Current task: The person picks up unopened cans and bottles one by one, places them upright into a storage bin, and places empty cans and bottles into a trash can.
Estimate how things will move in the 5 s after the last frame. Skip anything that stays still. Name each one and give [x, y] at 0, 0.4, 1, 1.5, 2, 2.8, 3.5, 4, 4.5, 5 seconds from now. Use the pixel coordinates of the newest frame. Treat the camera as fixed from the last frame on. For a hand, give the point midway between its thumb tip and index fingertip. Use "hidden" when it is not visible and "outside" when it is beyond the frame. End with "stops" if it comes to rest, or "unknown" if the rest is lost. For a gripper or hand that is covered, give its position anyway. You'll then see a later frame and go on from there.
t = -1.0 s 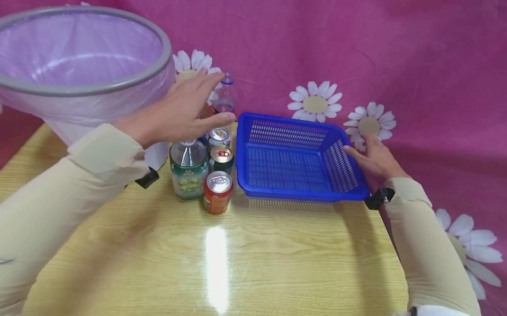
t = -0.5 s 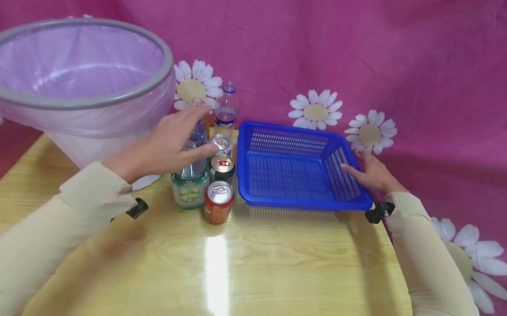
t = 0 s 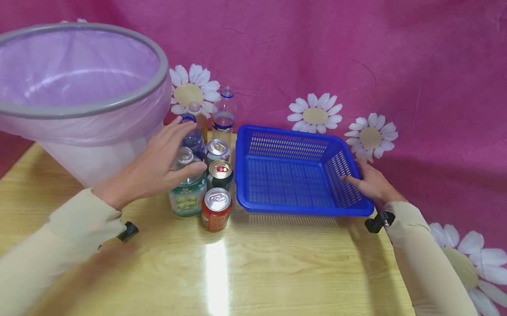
clear plastic bottle with green label: [187, 188] [187, 188] [187, 188] [187, 188] [187, 188] [188, 184] [188, 185] [188, 185] [184, 180] [182, 172]
left hand: [206, 145] [203, 155] [194, 163] [196, 170] [198, 169] [200, 174] [199, 174] [200, 173] [196, 170] [195, 161]
right hand: [345, 166] [348, 170] [349, 173] stops

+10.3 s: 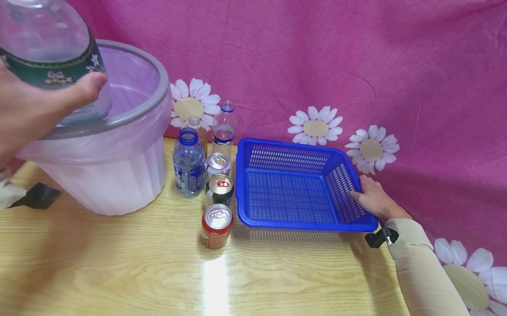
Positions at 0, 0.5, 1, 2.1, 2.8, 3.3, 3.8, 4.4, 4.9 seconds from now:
clear plastic bottle with green label: hidden hidden [77, 72] [90, 78] hidden hidden hidden hidden hidden

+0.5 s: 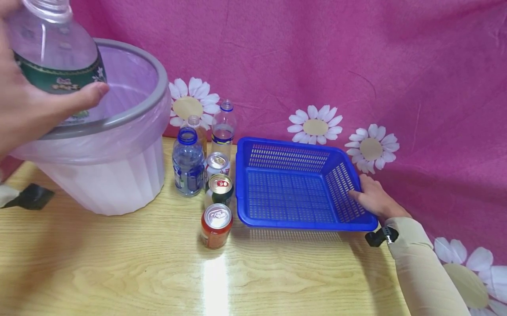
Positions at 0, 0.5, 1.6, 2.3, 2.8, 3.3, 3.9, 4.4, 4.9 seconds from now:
clear plastic bottle with green label: hidden [74, 71] [88, 77] hidden hidden hidden hidden hidden hidden

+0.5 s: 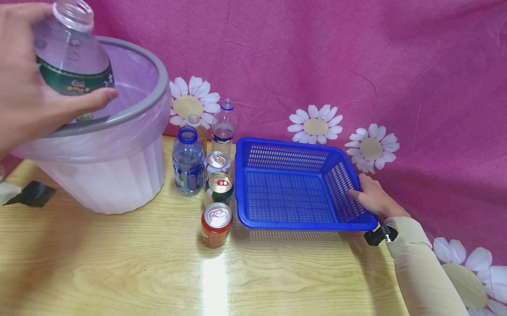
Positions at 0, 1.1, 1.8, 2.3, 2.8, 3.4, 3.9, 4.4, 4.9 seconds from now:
clear plastic bottle with green label: [74, 68] [88, 75] hidden hidden hidden hidden hidden hidden hidden
left hand: [101, 58] [109, 71] [113, 75] [111, 72] [111, 68] [118, 67] [135, 73] [151, 90] [171, 109]

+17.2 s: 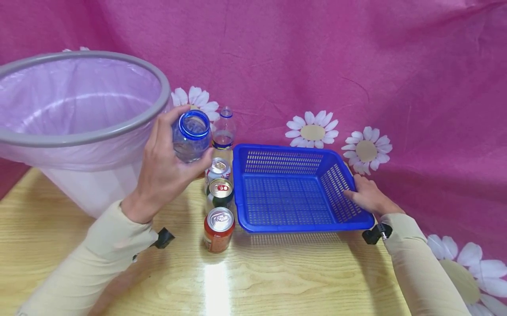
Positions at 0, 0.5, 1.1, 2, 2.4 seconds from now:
blue wide-mouth plastic bottle: [191, 139] [192, 133] [196, 125] [218, 111] [225, 99]
left hand: [206, 130] [206, 127] [212, 121] [236, 102] [241, 89]

